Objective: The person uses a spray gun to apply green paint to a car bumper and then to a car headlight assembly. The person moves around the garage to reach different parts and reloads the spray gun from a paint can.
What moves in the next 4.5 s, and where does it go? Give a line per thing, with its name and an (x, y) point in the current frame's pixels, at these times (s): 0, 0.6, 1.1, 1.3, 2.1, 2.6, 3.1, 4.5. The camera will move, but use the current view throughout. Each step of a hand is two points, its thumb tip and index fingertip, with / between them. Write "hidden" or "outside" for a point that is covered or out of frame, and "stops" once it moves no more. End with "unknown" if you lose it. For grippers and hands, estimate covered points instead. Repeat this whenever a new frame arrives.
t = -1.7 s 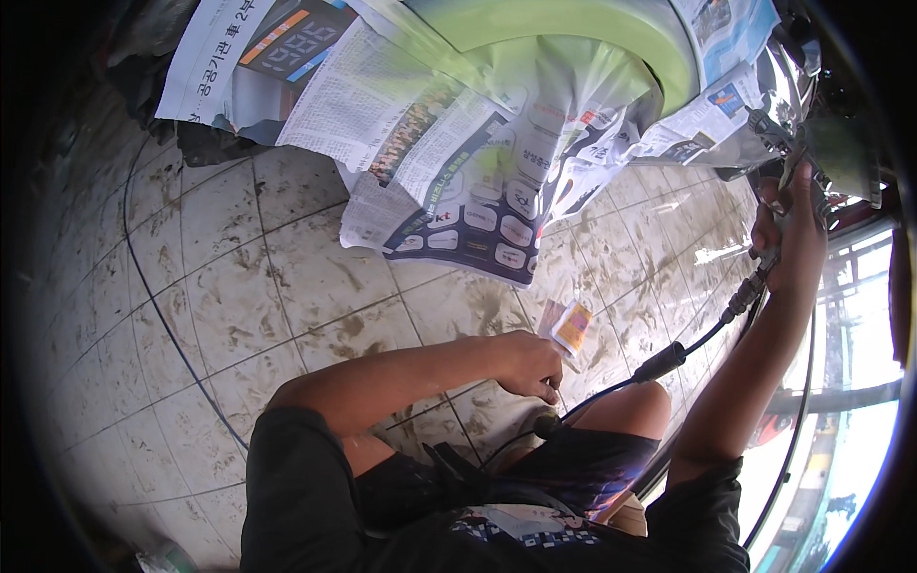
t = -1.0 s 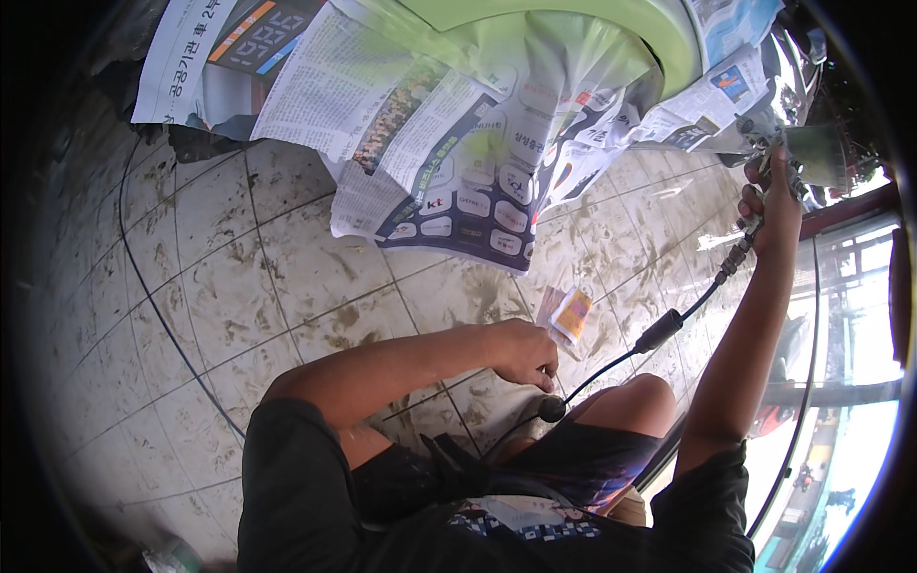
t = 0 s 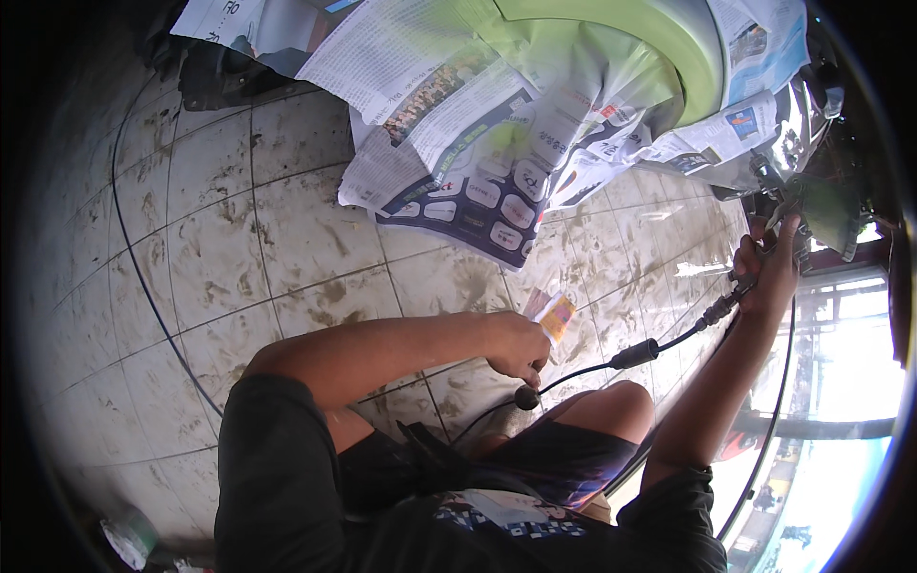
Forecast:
spray gun with green paint cup: (797, 212) (769, 205) (715, 249) (659, 238) (817, 281) hidden hidden hidden
black air hose: (570, 375) (558, 357) (548, 385) (613, 395) hidden hidden hidden hidden
left hand: (533, 386)/(527, 372) (531, 381)/(523, 369) (502, 379)/(498, 364) (454, 372)/(449, 358) outside unknown
right hand: (795, 214)/(770, 206) (767, 197)/(745, 199) (710, 280)/(681, 230) (633, 278)/(626, 239) (816, 296)/(787, 288) unknown

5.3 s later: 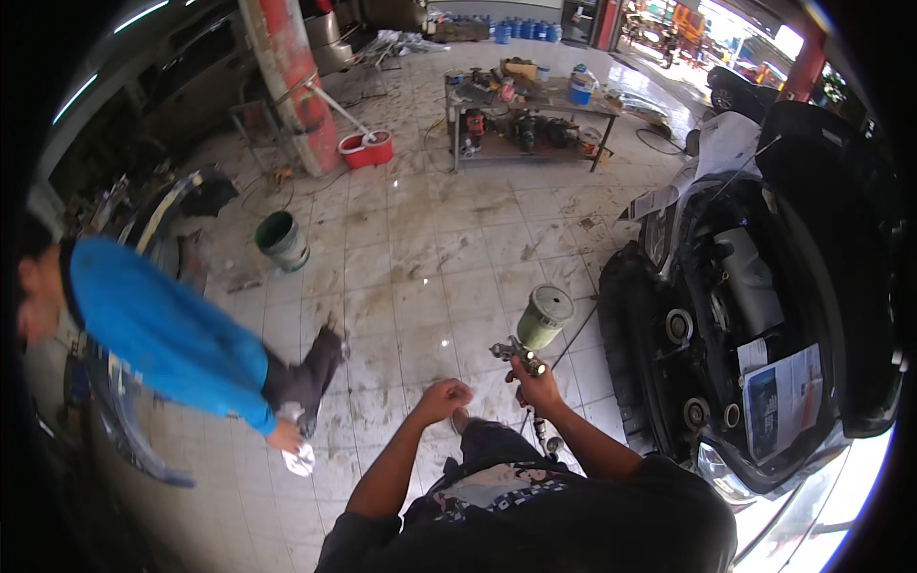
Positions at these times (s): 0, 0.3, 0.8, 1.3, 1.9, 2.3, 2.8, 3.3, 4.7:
spray gun with green paint cup: (529, 338) (407, 225) (328, 165) (333, 126) (256, 130) (236, 140) (228, 162) stops
black air hose: (576, 338) (545, 271) (362, 226) (345, 146) hidden hidden hidden hidden hidden
left hand: (465, 401)/(464, 396) (427, 307)/(426, 301) (346, 215)/(350, 218) (324, 176)/(334, 190) (274, 178)/(276, 180) (254, 176)/(251, 181) (230, 207)/(227, 214) (241, 213)/(235, 220) (214, 213)/(205, 217)
right hand: (512, 358)/(511, 365) (394, 243)/(394, 249) (321, 175)/(324, 185) (326, 132)/(329, 139) (255, 133)/(256, 138) (239, 139)/(240, 143) (232, 156)/(231, 163) (233, 160)/(233, 167) (226, 157)/(228, 165)

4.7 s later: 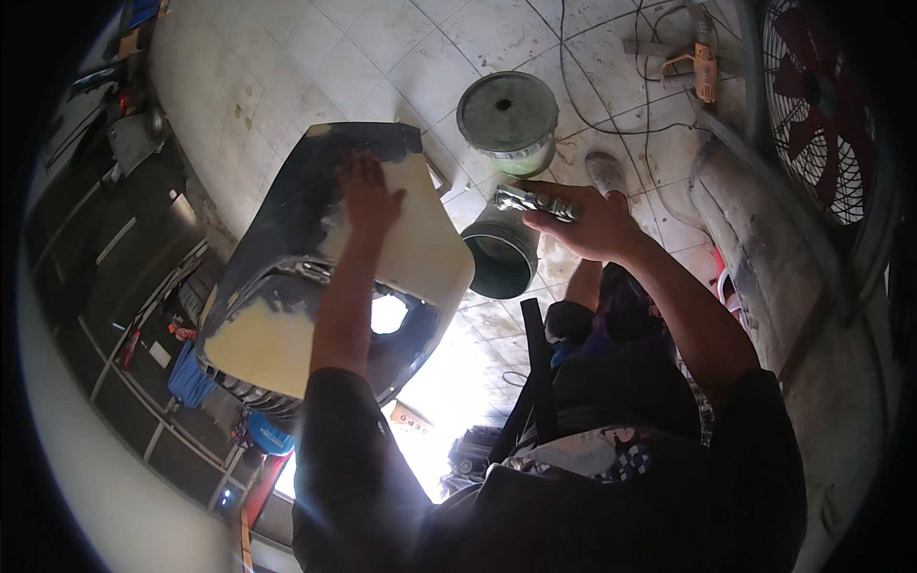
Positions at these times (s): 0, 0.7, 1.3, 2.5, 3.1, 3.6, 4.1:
spray gun with green paint cup: (521, 169) (491, 232) (458, 217) (409, 290) (445, 302) (444, 234) (414, 213)
black air hose: hidden hidden (469, 461) hidden (504, 443) (514, 437) (513, 434)
left hand: (399, 192)/(373, 160) (522, 393)/(521, 371) (566, 394)/(561, 377) (465, 280)/(432, 264) (572, 387)/(569, 372) (581, 382)/(580, 370) (583, 380)/(583, 371)
right hand: (523, 223)/(521, 196) (513, 281)/(510, 247) (487, 265)/(479, 238) (438, 335)/(428, 303) (479, 337)/(466, 312) (475, 282)/(471, 253) (440, 257)/(426, 225)

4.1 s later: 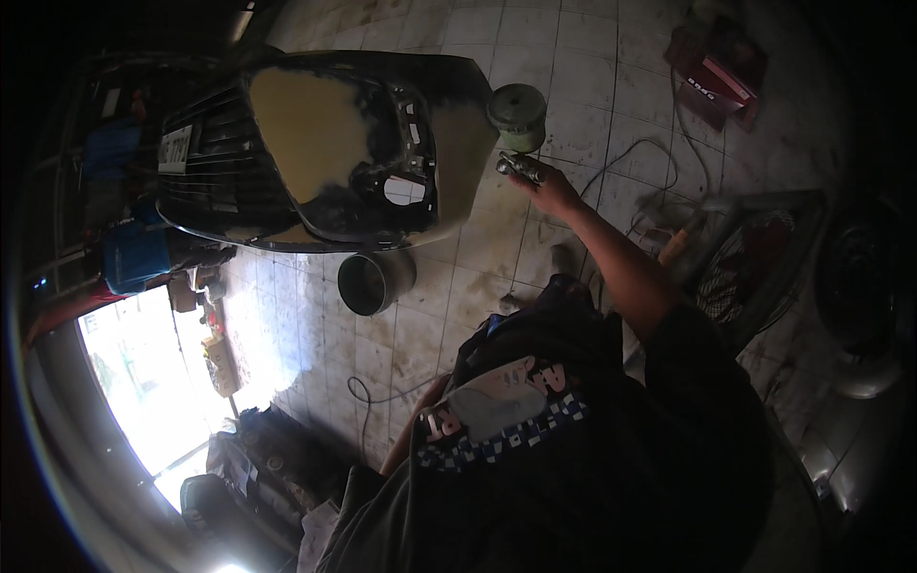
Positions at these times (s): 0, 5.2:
spray gun with green paint cup: (519, 146) (512, 90)
right hand: (509, 176)/(509, 160) (495, 111)/(501, 124)

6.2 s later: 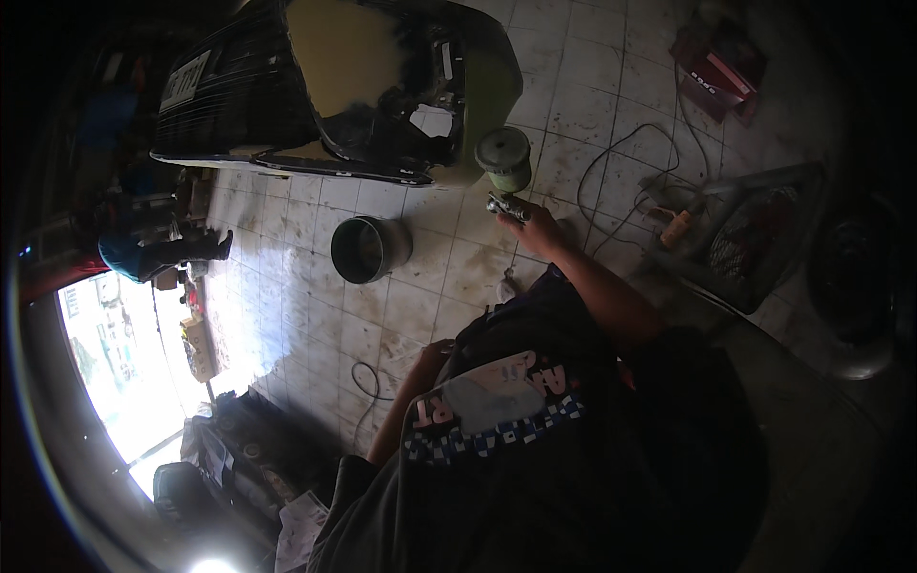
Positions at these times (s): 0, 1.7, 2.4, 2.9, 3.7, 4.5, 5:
spray gun with green paint cup: (506, 186) (477, 169) (498, 164) (528, 151) (541, 203) (352, 389) (355, 453)
black air hose: (371, 390) (358, 415) (356, 410) (365, 404) (370, 393) (383, 446) (370, 469)
left hand: (454, 356)/(454, 344) (434, 363)/(438, 358) (437, 359)/(441, 353) (446, 375)/(447, 367) (488, 347)/(486, 340) (417, 373)/(422, 364) (382, 450)/(386, 446)
right hand: (499, 216)/(501, 200) (462, 205)/(477, 185) (478, 191)/(493, 187) (509, 178)/(519, 177) (539, 231)/(537, 212) (377, 403)/(362, 396) (373, 453)/(363, 454)

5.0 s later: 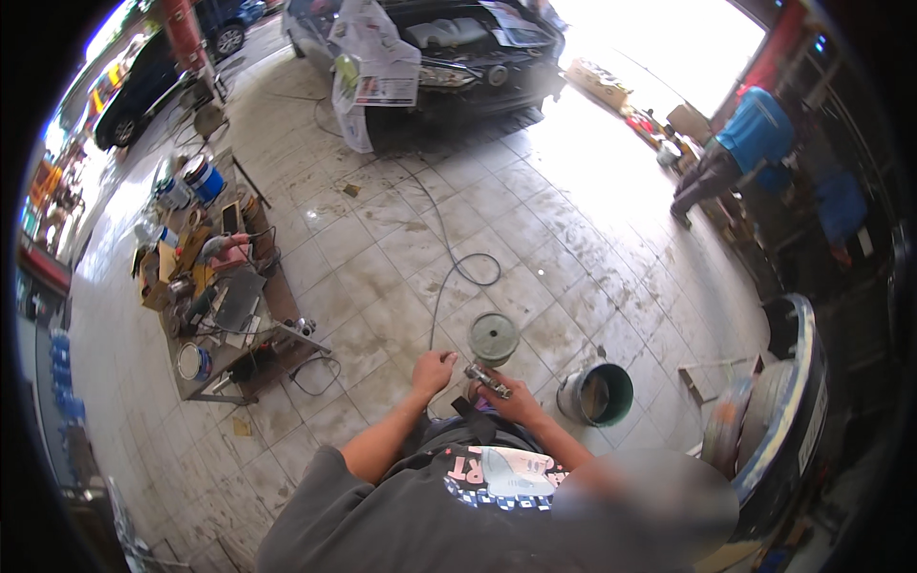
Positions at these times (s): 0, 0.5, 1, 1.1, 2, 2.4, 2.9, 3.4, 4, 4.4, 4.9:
spray gun with green paint cup: (490, 358) (407, 278) (357, 241) (349, 236) (318, 132) (268, 114) (255, 99) (280, 78) (258, 67) (265, 66) (265, 63)
black air hose: (437, 308) (442, 236) (407, 210) (401, 205) (359, 129) (337, 92) (269, 77) (265, 77) (271, 61) (256, 65) (255, 63)
left hand: (458, 359)/(455, 357) (400, 301)/(393, 302) (354, 264)/(352, 268) (347, 253)/(345, 256) (319, 152)/(317, 156) (269, 129)/(267, 133) (255, 112)/(255, 116) (250, 122)/(251, 123) (221, 151)/(221, 157) (213, 135)/(213, 138) (221, 97)/(221, 99)
right hand: (481, 391)/(482, 366) (414, 300)/(409, 289) (372, 255)/(362, 249) (363, 247)/(355, 242) (314, 136)/(318, 143) (272, 114)/(273, 121) (254, 99)/(256, 105) (272, 87)/(277, 84) (250, 74)/(255, 72) (257, 73)/(260, 75) (257, 69)/(261, 70)

